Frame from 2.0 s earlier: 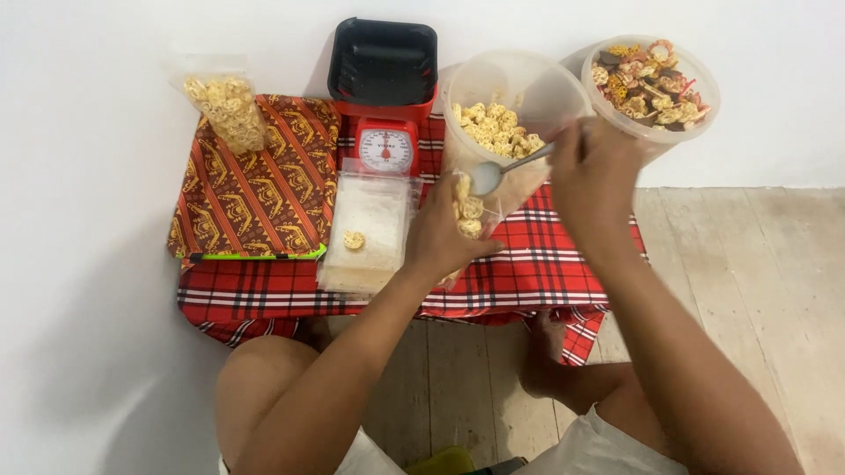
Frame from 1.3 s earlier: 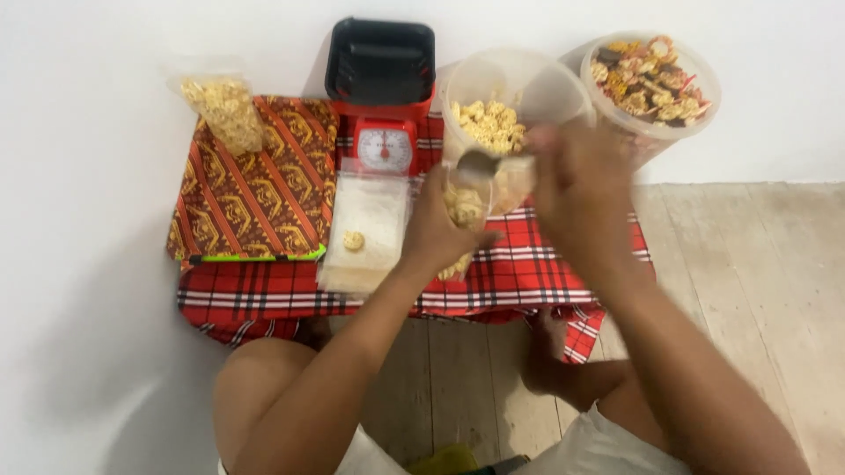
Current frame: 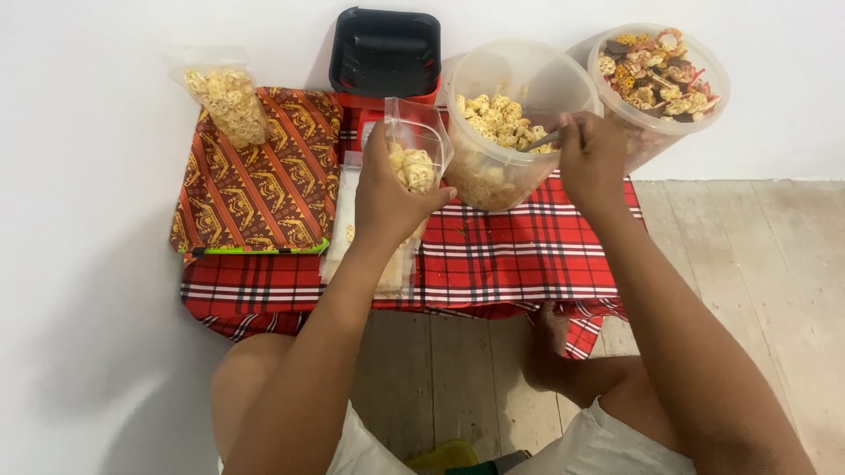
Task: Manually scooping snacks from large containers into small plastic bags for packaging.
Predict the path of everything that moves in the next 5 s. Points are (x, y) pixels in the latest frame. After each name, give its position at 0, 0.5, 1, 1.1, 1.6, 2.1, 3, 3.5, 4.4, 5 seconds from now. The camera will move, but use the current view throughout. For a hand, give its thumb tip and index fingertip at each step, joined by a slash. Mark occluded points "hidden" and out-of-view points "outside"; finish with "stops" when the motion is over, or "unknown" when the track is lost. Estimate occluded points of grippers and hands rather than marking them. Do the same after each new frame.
metal spoon: (544, 140) (552, 136) (561, 138) (561, 140) (562, 139) (566, 138) (504, 184) (494, 197) (579, 110) (547, 138)
clear zip bag of pale crackers: (416, 174) (431, 184) (458, 203) (458, 206) (465, 208) (468, 203) (463, 211) (470, 214) (442, 175) (424, 171)
left hand: (453, 193)/(388, 119) (465, 210)/(408, 131) (481, 232)/(440, 155) (481, 234)/(441, 155) (489, 240)/(450, 161) (489, 234)/(452, 156) (502, 234)/(451, 173) (511, 242)/(454, 173) (486, 196)/(413, 125) (470, 188)/(390, 119)
right hand: (567, 115)/(550, 131) (608, 109)/(583, 120) (607, 113)/(581, 125) (609, 117)/(583, 127) (616, 124)/(593, 131) (613, 119)/(591, 128) (521, 158)/(524, 169) (497, 176)/(501, 188) (637, 72)/(624, 85) (558, 113)/(556, 131)

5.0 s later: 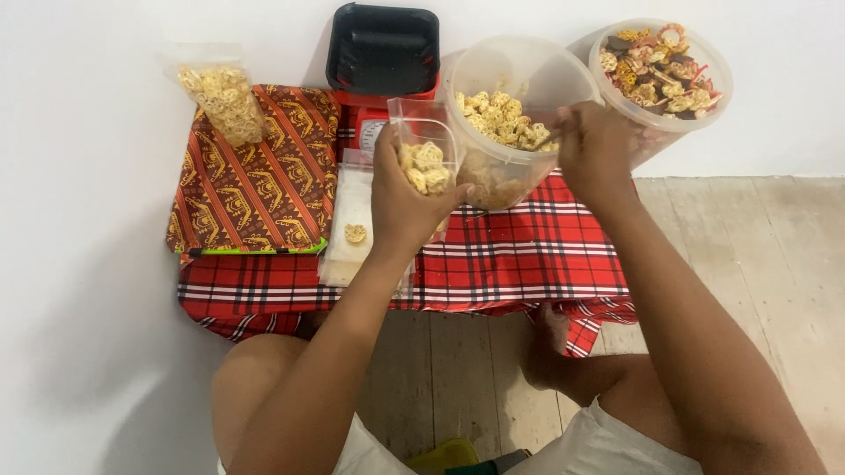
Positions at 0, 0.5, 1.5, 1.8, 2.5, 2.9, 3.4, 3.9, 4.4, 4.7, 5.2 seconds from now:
metal spoon: (549, 137) (549, 138) (574, 138) (600, 122) (522, 175) (503, 186) (565, 134) (561, 132) (574, 133) (528, 162) (500, 193)
clear zip bag of pale crackers: (426, 170) (434, 176) (444, 183) (463, 198) (478, 208) (478, 212) (432, 166) (445, 182) (476, 202) (469, 208) (473, 218)
left hand: (472, 188)/(392, 118) (478, 198)/(405, 126) (482, 209)/(421, 137) (486, 221)/(444, 154) (512, 238)/(461, 170) (514, 230)/(464, 165) (471, 186)/(398, 121) (477, 203)/(416, 132) (510, 228)/(455, 167) (506, 224)/(448, 171) (509, 238)/(450, 179)
right hand: (561, 112)/(558, 130) (569, 111)/(558, 130) (631, 112)/(606, 123) (676, 90)/(646, 107) (531, 157)/(537, 169) (503, 163)/(511, 178) (581, 110)/(579, 124) (613, 99)/(586, 112) (660, 101)/(623, 106) (545, 134)/(543, 152) (510, 180)/(507, 185)

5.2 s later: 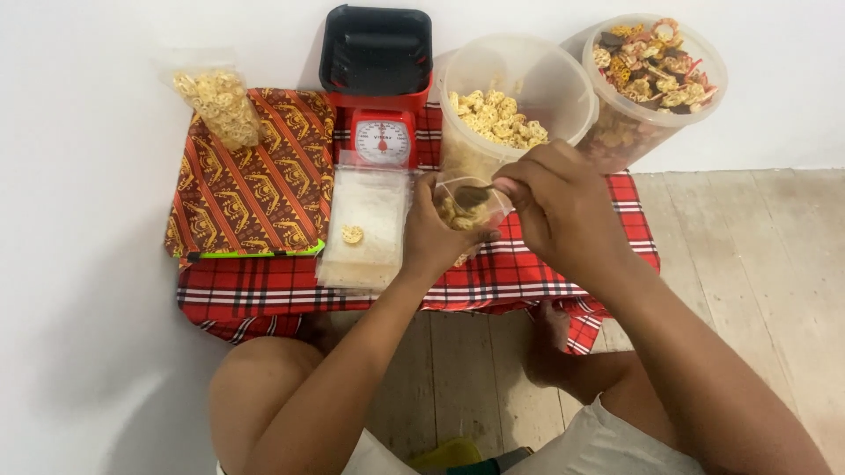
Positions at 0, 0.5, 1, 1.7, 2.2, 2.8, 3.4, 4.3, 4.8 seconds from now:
metal spoon: (490, 190) (497, 204) (493, 198) (486, 196) (578, 67) (493, 57) (481, 110) (519, 104) (554, 86)
clear zip bag of pale crackers: (466, 215) (462, 222) (463, 222) (466, 222) (443, 190) (459, 188) (465, 194) (456, 192) (454, 191)
left hand: (502, 235)/(442, 176) (495, 245)/(465, 198) (492, 247)/(470, 191) (495, 245)/(478, 198) (467, 204)/(443, 144) (485, 209)/(479, 152) (488, 211)/(481, 157) (476, 212)/(478, 167) (476, 209)/(470, 169)
right hand: (499, 177)/(497, 182) (502, 185)/(505, 195) (501, 190)/(504, 196) (501, 191)/(494, 197) (599, 42)/(596, 45) (501, 38)/(495, 48) (495, 92)/(483, 97) (532, 73)/(529, 76) (562, 46)/(564, 61)

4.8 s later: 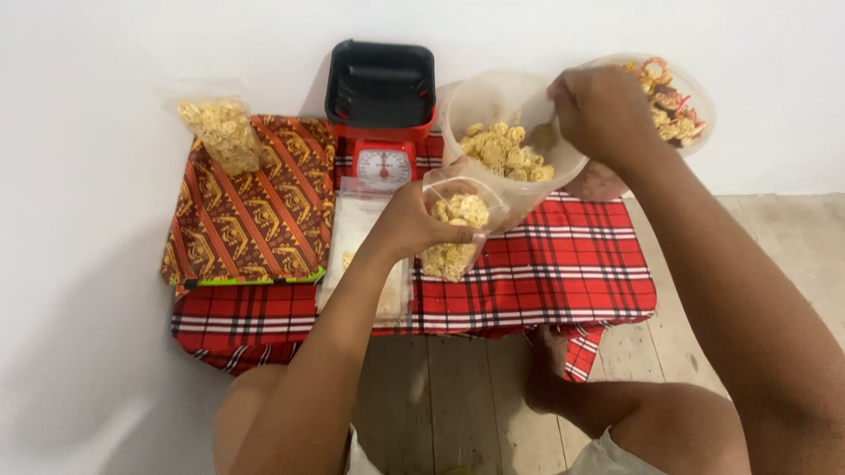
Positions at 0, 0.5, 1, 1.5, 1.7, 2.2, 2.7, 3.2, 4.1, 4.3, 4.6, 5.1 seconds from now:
metal spoon: (552, 121) (520, 137) (546, 142) stops
clear zip bag of pale crackers: (457, 223) (454, 222) (462, 233) (473, 256) (473, 257) (468, 256) (469, 256) (470, 261) (466, 259) stops
left hand: (479, 241)/(472, 201) (485, 238)/(478, 186) (490, 254)/(469, 205) (493, 261)/(482, 233) (491, 248)/(484, 234) (476, 261)/(469, 220) (466, 253)/(471, 224) (478, 244)/(476, 234) (478, 248)/(474, 230) (475, 244)/(472, 230) (466, 234)/(465, 221) (477, 272)/(475, 236)
right hand: (559, 84)/(561, 97) (536, 97)/(548, 104) (558, 206)/(546, 181) (500, 245)/(494, 235) (495, 241)/(489, 239) (495, 252)/(490, 230) (484, 250)/(485, 236) (479, 241)/(482, 237) (489, 232)/(494, 237) (482, 232)/(491, 235) (495, 241)/(491, 234) (493, 238)/(492, 244)

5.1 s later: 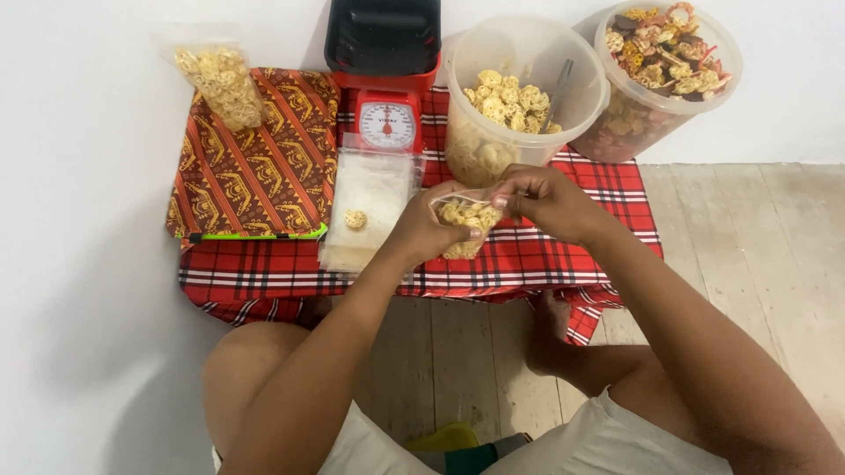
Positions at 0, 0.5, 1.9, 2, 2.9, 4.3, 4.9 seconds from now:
clear zip bag of pale crackers: (466, 222) (465, 222) (465, 223) (467, 228) (464, 227) outside outside
left hand: (478, 237)/(477, 201) (476, 227)/(480, 202) (475, 208)/(477, 193) (475, 206)/(478, 194) (465, 200)/(458, 203) (410, 29)/outside outside
right hand: (496, 202)/(495, 208) (494, 219)/(501, 217) (487, 195)/(490, 202) (486, 194)/(489, 200) (488, 200)/(479, 200) outside outside

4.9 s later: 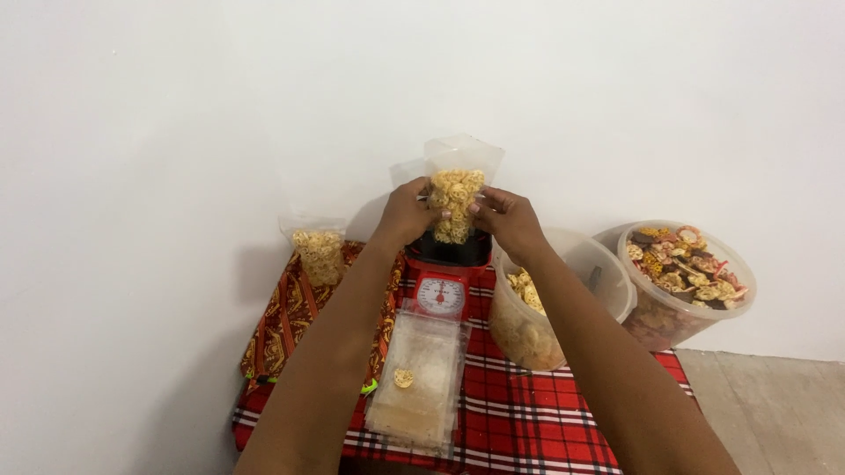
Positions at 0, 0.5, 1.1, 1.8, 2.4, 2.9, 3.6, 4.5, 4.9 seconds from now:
metal spoon: (590, 284) (590, 284) (590, 284) (590, 284) (590, 284) (590, 284) (563, 279) (579, 286) (587, 291)
clear zip bag of pale crackers: (458, 195) (456, 202) (450, 200) (449, 195) (507, 333) (498, 386) (474, 348) (484, 359) (496, 368)
left hand: (458, 210)/(432, 180) (452, 216)/(430, 184) (449, 212)/(420, 176) (449, 202)/(425, 175) (514, 350)/(498, 274) (538, 419)/(461, 337) (510, 362)/(454, 315) (516, 378)/(474, 327) (521, 391)/(484, 330)
right hand: (473, 204)/(482, 189) (465, 213)/(477, 195) (462, 215)/(493, 183) (467, 205)/(482, 176) (556, 343)/(545, 316) (541, 410)/(519, 376) (567, 276)/(565, 277) (600, 257)/(589, 266) (635, 268)/(616, 274)

